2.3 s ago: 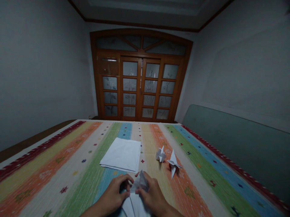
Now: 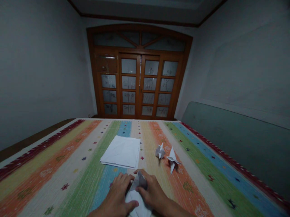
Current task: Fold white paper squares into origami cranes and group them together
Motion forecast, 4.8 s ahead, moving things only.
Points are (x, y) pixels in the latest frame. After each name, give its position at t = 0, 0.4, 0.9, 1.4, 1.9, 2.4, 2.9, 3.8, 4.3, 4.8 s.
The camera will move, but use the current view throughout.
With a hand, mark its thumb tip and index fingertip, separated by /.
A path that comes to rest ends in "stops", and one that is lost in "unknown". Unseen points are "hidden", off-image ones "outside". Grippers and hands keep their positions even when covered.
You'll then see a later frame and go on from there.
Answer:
partly folded white origami paper: (136, 196) (137, 195) (137, 196) (138, 197) (138, 196) (139, 192) (141, 191) (141, 192) stops
left hand: (132, 205)/(135, 183) (130, 202)/(135, 184) outside/(134, 181) (127, 211)/(134, 181) (132, 199)/(135, 186) (129, 200)/(137, 178) (130, 199)/(139, 179) (131, 198)/(139, 180) (131, 200)/(139, 178) (132, 199)/(141, 188)
right hand: (139, 192)/(133, 175) (139, 192)/(133, 176) (139, 192)/(134, 175) (139, 191)/(134, 175) (139, 191)/(134, 173) (142, 184)/(139, 164) (151, 185)/(146, 177) (146, 177)/(144, 180) (146, 188)/(143, 182) (147, 197)/(139, 169)

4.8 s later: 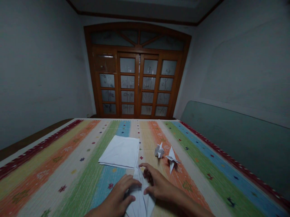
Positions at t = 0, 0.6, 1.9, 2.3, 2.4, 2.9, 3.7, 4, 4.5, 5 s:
left hand: (132, 199)/(140, 188) (132, 199)/(137, 202) (135, 201)/(147, 200) (132, 210)/(147, 201) unknown
right hand: (147, 197)/(139, 169) (147, 193)/(138, 170) (146, 191)/(141, 180) (146, 192)/(143, 185) (143, 194)/(145, 188) (142, 198)/(145, 187) (148, 191)/(145, 194) (148, 192)/(144, 195) (146, 198)/(140, 199) (149, 209)/(140, 210)

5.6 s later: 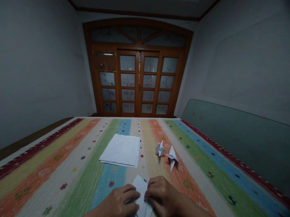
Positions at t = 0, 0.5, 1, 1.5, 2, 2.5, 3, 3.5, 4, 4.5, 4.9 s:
partly folded white origami paper: (141, 197) (142, 197) (142, 201) (141, 201) (140, 200) (140, 201) (140, 201) (139, 199) (137, 198) (135, 196) (136, 194)
left hand: (137, 209)/(140, 210) outside/(144, 216) outside outside outside outside outside (125, 204)/(138, 198) (128, 199)/(135, 196) (133, 197)/(134, 198) (128, 192)/(134, 192)
right hand: (151, 202)/(145, 203) (152, 208)/(152, 214) (149, 206)/(149, 209) (148, 204)/(147, 204) (148, 211)/(149, 211) (147, 209)/(149, 211) (147, 209)/(149, 210) (147, 206)/(144, 206) (145, 204)/(141, 200) (141, 208)/(136, 198) (144, 196)/(141, 199)

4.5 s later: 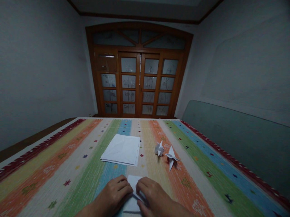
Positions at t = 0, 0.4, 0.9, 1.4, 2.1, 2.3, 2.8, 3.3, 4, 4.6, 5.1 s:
left hand: (132, 194)/(134, 196) (128, 190)/(134, 190) (125, 193)/(132, 189) (128, 192)/(133, 192) (127, 187)/(130, 184) (127, 185)/(127, 186) (122, 186)/(129, 191) (123, 195)/(132, 194) (122, 196)/(134, 195) (126, 195)/(132, 196) (128, 192)/(131, 179)
right hand: (141, 206)/(136, 196) (143, 195)/(141, 197) (142, 195)/(139, 196) (147, 192)/(140, 193) (144, 186)/(145, 166) (142, 195)/(141, 172) (135, 209)/(132, 199) (136, 204)/(133, 203) (138, 208)/(134, 208) (135, 204)/(135, 205) (140, 204)/(136, 201)

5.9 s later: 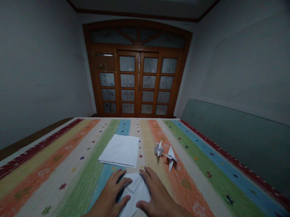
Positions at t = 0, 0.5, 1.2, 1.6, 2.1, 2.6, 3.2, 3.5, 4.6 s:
partly folded white origami paper: (135, 192) (135, 193) (135, 187) (132, 181) (134, 187) (133, 188) (133, 188) (133, 187) (132, 186)
left hand: (125, 195)/(131, 182) (127, 197)/(132, 182) (132, 191)/(126, 168) (116, 184)/(125, 180) (121, 189)/(129, 190) (118, 198)/(129, 194) (127, 209)/(131, 198) (129, 208)/(132, 197) (130, 195)/(132, 194)
right hand: (141, 209)/(141, 173) (145, 200)/(139, 174) (141, 190)/(143, 174) (141, 186)/(142, 182) (147, 190)/(141, 191) (140, 199)/(136, 188) (141, 195)/(137, 190) (140, 195)/(137, 189) (142, 191)/(137, 190)

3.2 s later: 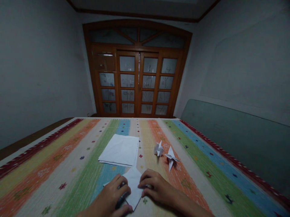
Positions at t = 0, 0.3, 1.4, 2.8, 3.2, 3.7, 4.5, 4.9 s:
partly folded white origami paper: (133, 188) (133, 187) (132, 185) (133, 188) (133, 187) (132, 188) (134, 190) (134, 195)
left hand: (127, 209)/(131, 198) (129, 208)/(132, 196) (130, 195)/(132, 194) (130, 193)/(133, 191) (129, 193)/(133, 188) (129, 194)/(133, 184) (123, 195)/(133, 190) (124, 201)/(134, 198)
right hand: (141, 195)/(137, 190) (140, 195)/(137, 189) (142, 191)/(137, 190) (138, 191)/(133, 184) (139, 188)/(136, 189) (140, 191)/(134, 181) (142, 189)/(138, 192) (140, 196)/(135, 196)

